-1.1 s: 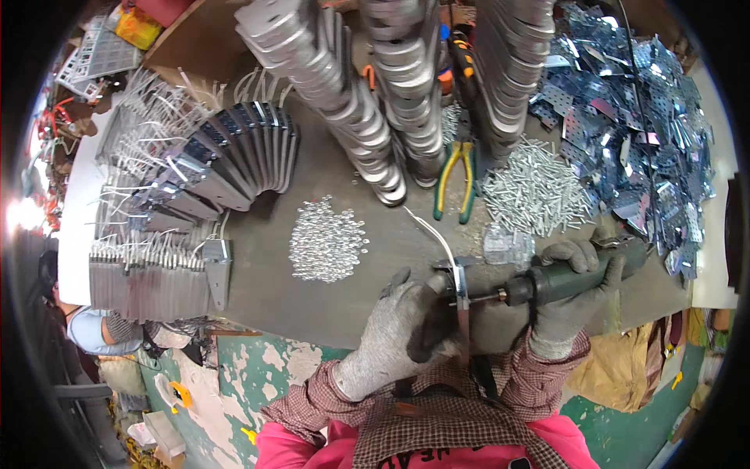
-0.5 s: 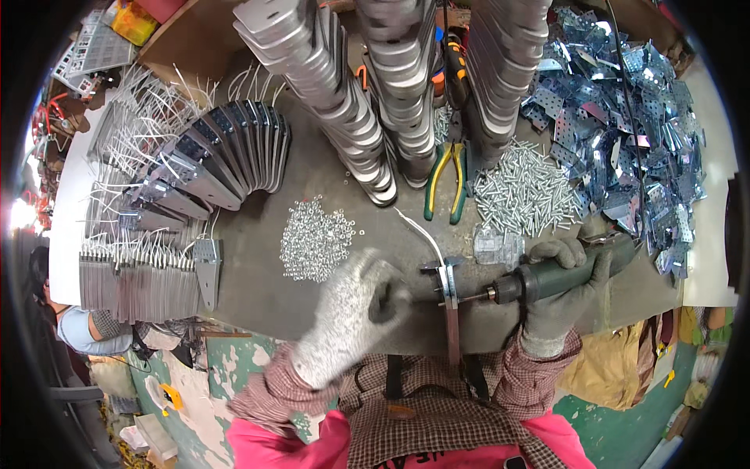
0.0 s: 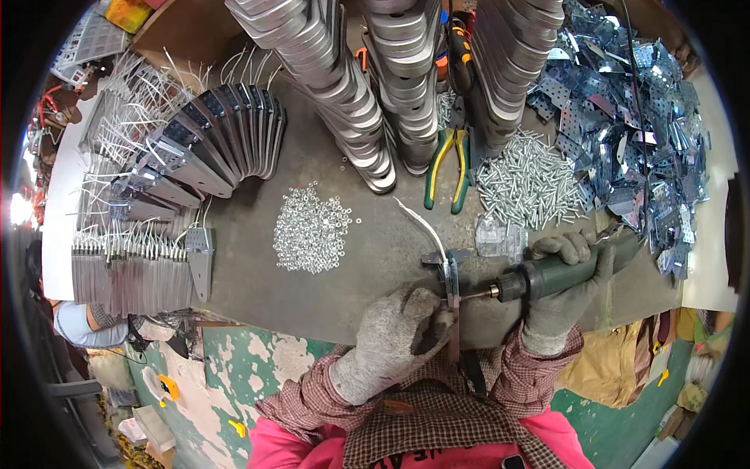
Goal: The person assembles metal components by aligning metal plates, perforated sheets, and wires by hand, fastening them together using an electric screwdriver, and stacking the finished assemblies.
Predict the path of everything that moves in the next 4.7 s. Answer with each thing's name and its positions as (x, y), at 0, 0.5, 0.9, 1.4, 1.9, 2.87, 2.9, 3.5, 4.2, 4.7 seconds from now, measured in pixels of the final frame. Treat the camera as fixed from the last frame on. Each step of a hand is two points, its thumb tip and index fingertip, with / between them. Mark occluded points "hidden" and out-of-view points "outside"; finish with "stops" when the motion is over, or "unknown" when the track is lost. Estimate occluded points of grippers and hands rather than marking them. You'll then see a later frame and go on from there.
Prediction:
dark green electric screwdriver: (559, 272) (559, 272) (559, 273) (559, 268) (558, 265) (549, 261) (548, 261) (547, 263) (655, 245) (628, 254)
metal plate assembly with white wires: (452, 299) (451, 299) (450, 300) (442, 299) (435, 296) (434, 278) (434, 279) (428, 284) (405, 296) (399, 268)
left hand: (450, 320)/(437, 303) (435, 321)/(437, 297) (429, 323)/(437, 300) (439, 322)/(436, 289) (427, 324)/(414, 289) (427, 315)/(417, 296) (428, 316)/(418, 297) (413, 307)/(418, 293) (394, 316)/(408, 299) (381, 305)/(364, 267)
right hand: (609, 249)/(595, 241) (607, 248)/(592, 234) (606, 247)/(590, 240) (602, 246)/(587, 229) (589, 238)/(578, 221) (590, 230)/(571, 210) (591, 230)/(573, 212) (582, 234)/(566, 230) (612, 261)/(615, 218) (673, 262)/(673, 240)

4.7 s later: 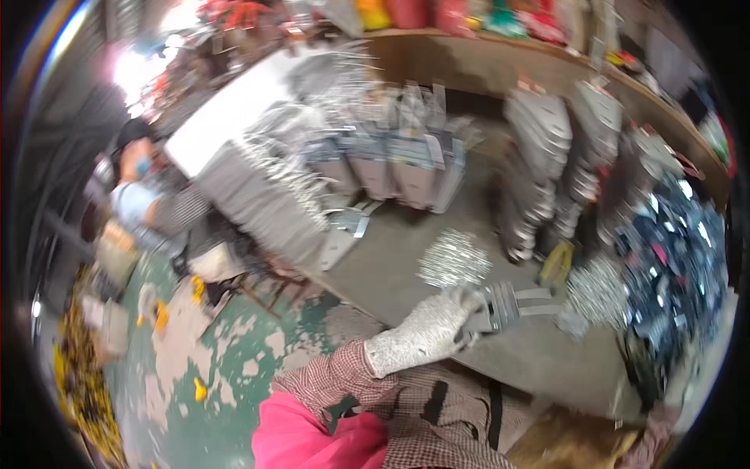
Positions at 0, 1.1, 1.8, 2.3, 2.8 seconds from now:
dark green electric screwdriver: (639, 366) (632, 350) (644, 352) stops
metal plate assembly with white wires: (490, 310) (392, 286) (342, 245) stops
left hand: (467, 332)/(467, 300) (396, 293)/(395, 251) (512, 373)/(534, 320) (513, 374)/(535, 320) (512, 376)/(529, 323)
right hand: (674, 375)/(679, 357) (621, 355)/(621, 341) (592, 304)/(606, 289) (592, 322)/(594, 317) (543, 335)/(541, 308)

